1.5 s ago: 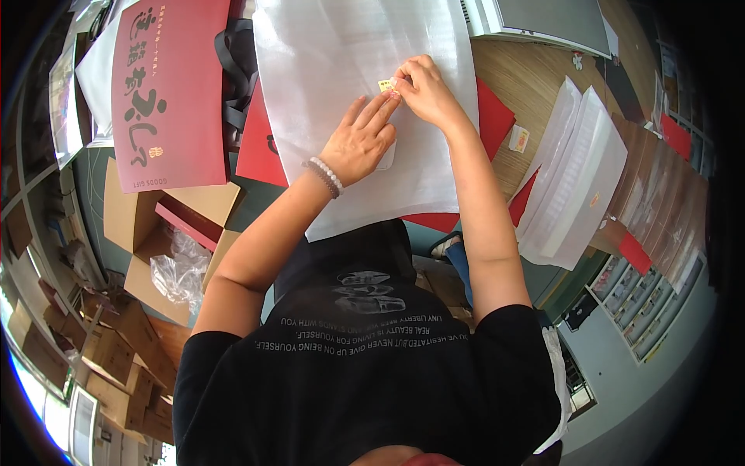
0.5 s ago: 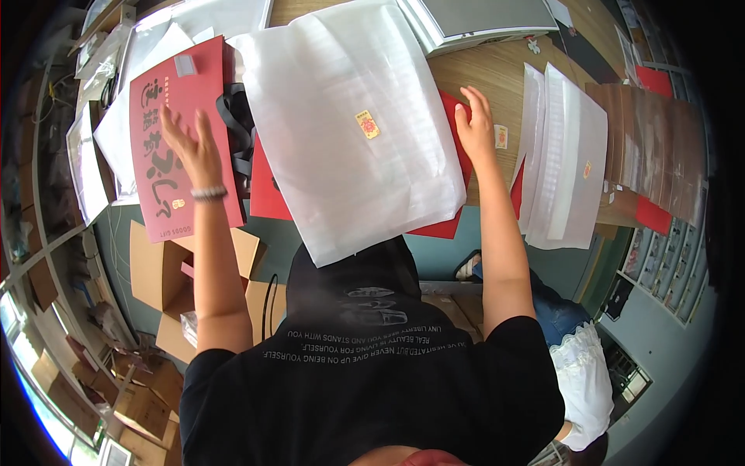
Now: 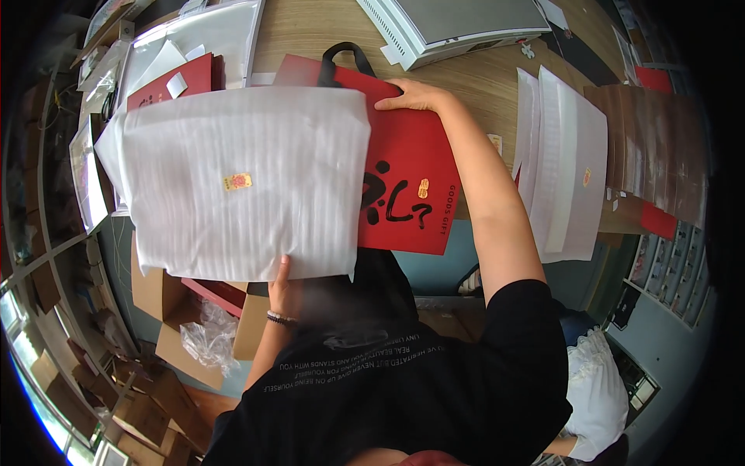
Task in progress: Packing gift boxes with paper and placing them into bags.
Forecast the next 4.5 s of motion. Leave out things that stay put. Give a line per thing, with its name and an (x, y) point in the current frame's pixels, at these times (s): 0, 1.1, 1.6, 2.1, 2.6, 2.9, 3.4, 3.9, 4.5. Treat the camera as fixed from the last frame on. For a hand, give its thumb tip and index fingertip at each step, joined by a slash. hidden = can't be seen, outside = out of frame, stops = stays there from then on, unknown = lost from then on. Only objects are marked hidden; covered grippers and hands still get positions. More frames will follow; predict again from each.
white foam sleeve bag with yellow sticker: (242, 183) (283, 116) (286, 118) (281, 94) (283, 79) (305, 80) (300, 52) (294, 61) (300, 56)
red gift box with black handles: (372, 163) (340, 235) (348, 258) (418, 291) (355, 270) (345, 259) (322, 246) (327, 245) (333, 245)
left hand: (285, 252)/(282, 239) (283, 181)/(277, 171) (332, 190)/(308, 161) (319, 158)/(309, 154) (289, 121)/(282, 129) (311, 134)/(307, 127) (358, 103)/(349, 97) (347, 108)/(349, 87) (342, 122)/(341, 122)
right hand: (381, 107)/(389, 87) (387, 255)/(378, 235) (387, 272)/(383, 247) (449, 341)/(449, 314) (395, 299)/(389, 269) (383, 291)/(378, 255) (358, 283)/(365, 239) (362, 261)/(365, 225) (366, 238)/(366, 207)

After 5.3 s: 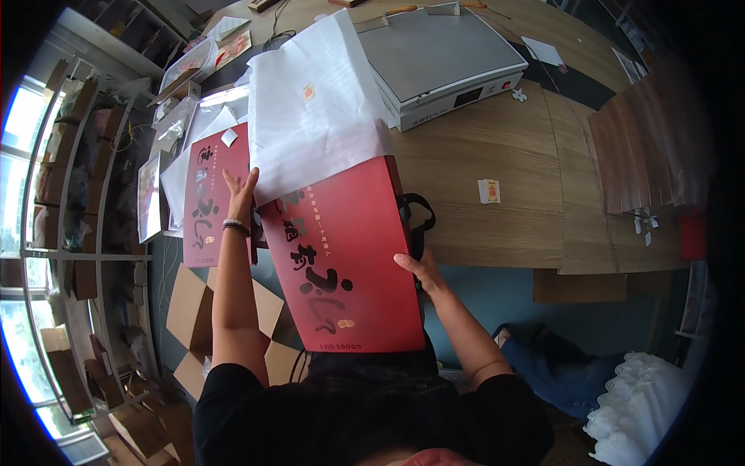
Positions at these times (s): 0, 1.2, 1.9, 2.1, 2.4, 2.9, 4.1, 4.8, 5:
white foam sleeve bag with yellow sticker: (312, 111) (283, 45) (292, 72) (291, 76) (301, 75) (311, 67) (337, 155) (333, 160) (336, 162)
red gift box with black handles: (347, 250) (314, 188) (315, 208) (319, 204) (306, 185) (315, 165) (360, 267) (361, 266) (366, 264)
left hand: (260, 167)/(255, 160) (245, 175)/(246, 149) (255, 194)/(257, 159) (269, 201)/(272, 170) (247, 164)/(252, 137) (259, 121)/(261, 107) (307, 194)/(302, 188) (311, 270)/(307, 277) (310, 275)/(317, 282)
right hand: (401, 258)/(397, 235) (379, 146)/(407, 85) (384, 171)/(415, 113) (384, 174)/(406, 127) (401, 127)/(419, 90) (419, 70)/(401, 67) (408, 168)/(409, 180) (406, 176)/(409, 178) (412, 178)/(413, 178)

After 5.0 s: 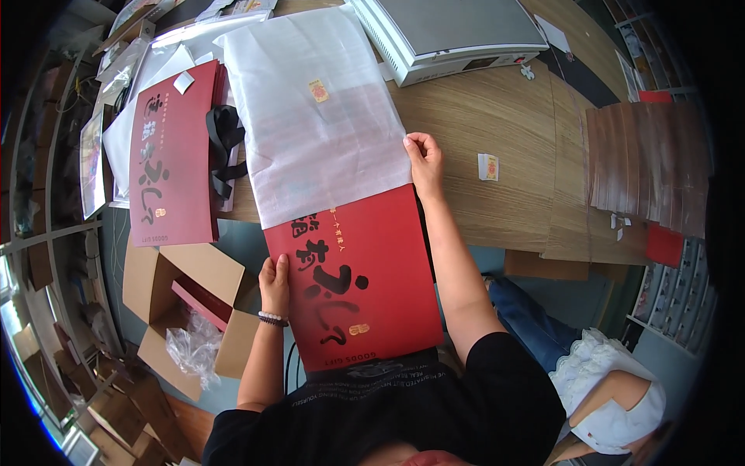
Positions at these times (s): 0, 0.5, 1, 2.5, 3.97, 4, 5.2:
white foam sleeve bag with yellow sticker: (317, 111) (308, 107) (321, 112) (326, 136) (310, 155) (311, 157) (319, 144)
red gift box with black handles: (347, 235) (337, 219) (343, 225) (336, 227) (327, 238) (326, 241) (332, 233)
left hand: (282, 251)/(289, 258) (265, 169)/(256, 162) (265, 175)/(273, 171) (275, 230)/(276, 214) (361, 98)/(347, 97) (362, 103)/(350, 104) (372, 86)/(367, 87)
right hand: (408, 139)/(409, 138) (391, 122)/(396, 121) (397, 144)/(392, 149) (396, 177)/(394, 163) (358, 120)/(359, 113) (352, 123)/(356, 115) (375, 110)/(373, 111)

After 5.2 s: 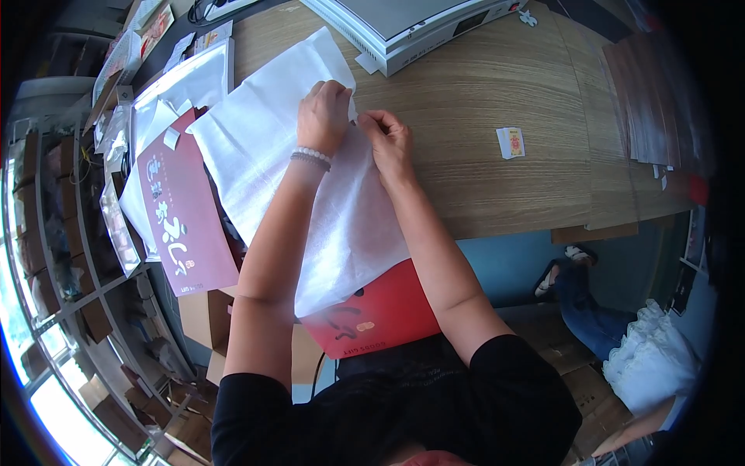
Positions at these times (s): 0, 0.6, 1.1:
left hand: (348, 92)/(343, 94) (342, 94)/(340, 98) (299, 163)/(265, 147)
right hand: (361, 117)/(359, 118) (356, 116)/(359, 116) (380, 134)/(385, 123)

